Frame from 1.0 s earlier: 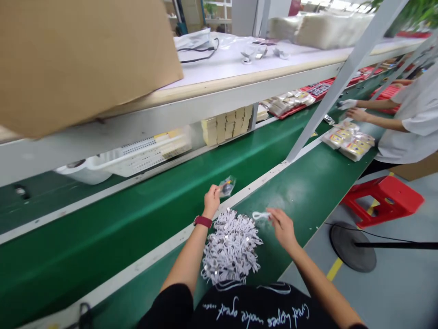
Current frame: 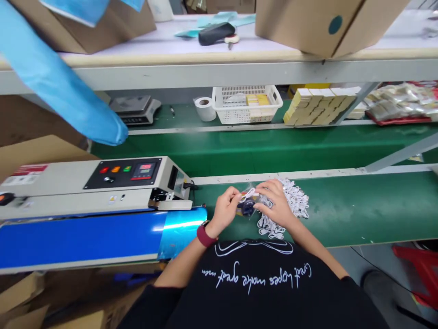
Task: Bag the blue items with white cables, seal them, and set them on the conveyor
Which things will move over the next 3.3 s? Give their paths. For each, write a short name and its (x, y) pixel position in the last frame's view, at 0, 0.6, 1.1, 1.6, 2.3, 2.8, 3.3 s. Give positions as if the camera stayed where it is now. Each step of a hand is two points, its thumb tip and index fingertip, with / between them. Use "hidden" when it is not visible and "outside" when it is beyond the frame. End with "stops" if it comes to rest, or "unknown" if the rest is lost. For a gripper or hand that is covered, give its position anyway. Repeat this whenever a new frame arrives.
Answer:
clear bag with blue item and yellow card: (248, 205) (216, 211) (210, 219) (212, 218) (215, 218) (212, 215) (199, 225)
coiled white cable: (248, 195) (215, 207) (205, 216) (205, 220) (208, 222) (207, 219) (193, 229)
left hand: (241, 195)/(240, 200) (211, 205)/(212, 209) (204, 207)/(206, 213) (201, 210)/(207, 203) (200, 205)/(207, 214) (199, 208)/(205, 214) (189, 217)/(195, 218)
right hand: (252, 208)/(249, 195) (219, 219)/(219, 211) (215, 218)/(210, 209) (219, 208)/(223, 208) (226, 200)/(233, 206) (224, 198)/(230, 206) (207, 214)/(210, 215)

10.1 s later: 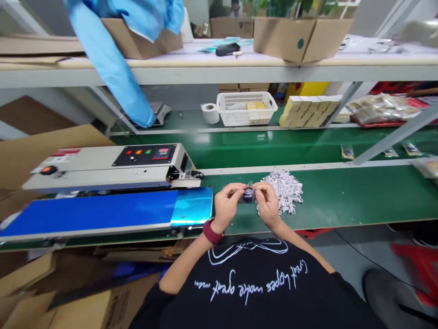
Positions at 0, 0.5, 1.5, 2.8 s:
clear bag with blue item and yellow card: (248, 194) (217, 190) (190, 204) (137, 207)
left hand: (245, 193)/(245, 192) (209, 178)/(212, 183) (185, 204)/(191, 202) (136, 201)/(140, 205)
right hand: (260, 192)/(256, 191) (230, 178)/(231, 183) (199, 184)/(203, 190) (198, 198)/(200, 201)

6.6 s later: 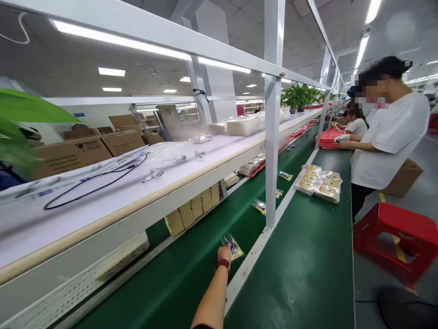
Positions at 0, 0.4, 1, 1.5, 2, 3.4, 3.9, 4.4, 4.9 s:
clear bag with blue item and yellow card: (233, 247) (214, 279) hidden hidden hidden hidden hidden hidden hidden
left hand: (234, 242)/(229, 248) (211, 274)/(206, 281) unknown
right hand: (285, 309)/(278, 300) outside unknown

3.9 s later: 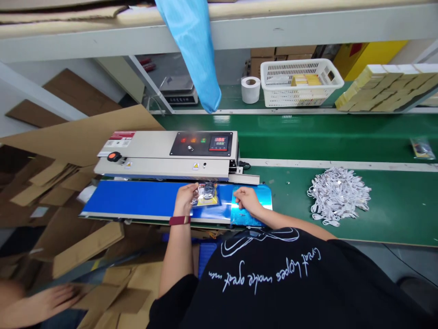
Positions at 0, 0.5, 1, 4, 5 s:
clear bag with blue item and yellow card: (207, 193) (168, 194) (168, 194) (142, 220) (284, 206)
left hand: (200, 182)/(199, 187) (143, 210)/(145, 212) (157, 213)/(162, 216) (125, 239)/(140, 214) (277, 192)/(279, 197)
right hand: (233, 192)/(235, 197) (243, 197)/(245, 201) (243, 198)/(246, 202) (159, 215)/(160, 197) (294, 189)/(293, 197)

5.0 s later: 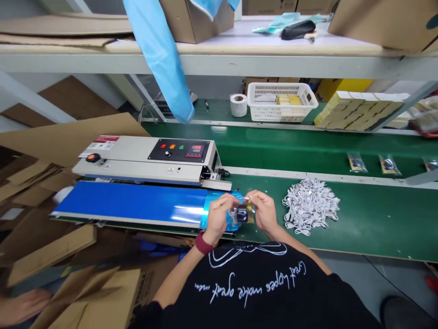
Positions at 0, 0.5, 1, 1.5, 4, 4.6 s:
clear bag with blue item and yellow card: (242, 212) (223, 213) (211, 206) (204, 200) hidden hidden
clear bag with blue item and yellow card: (357, 163) (357, 163) (357, 163) (357, 163) (329, 152) (308, 185)
coiled white cable: hidden hidden hidden hidden (349, 219) (341, 172)
left hand: (234, 198)/(238, 203) (217, 202)/(222, 200) (210, 204)/(215, 203) (202, 199)/(207, 197) (349, 149)/(346, 149) (324, 176)/(330, 172)
right hand: (250, 196)/(249, 203) (235, 192)/(233, 198) (226, 189)/(226, 196) (229, 198)/(229, 202) (357, 222)/(351, 221) (345, 169)/(338, 170)

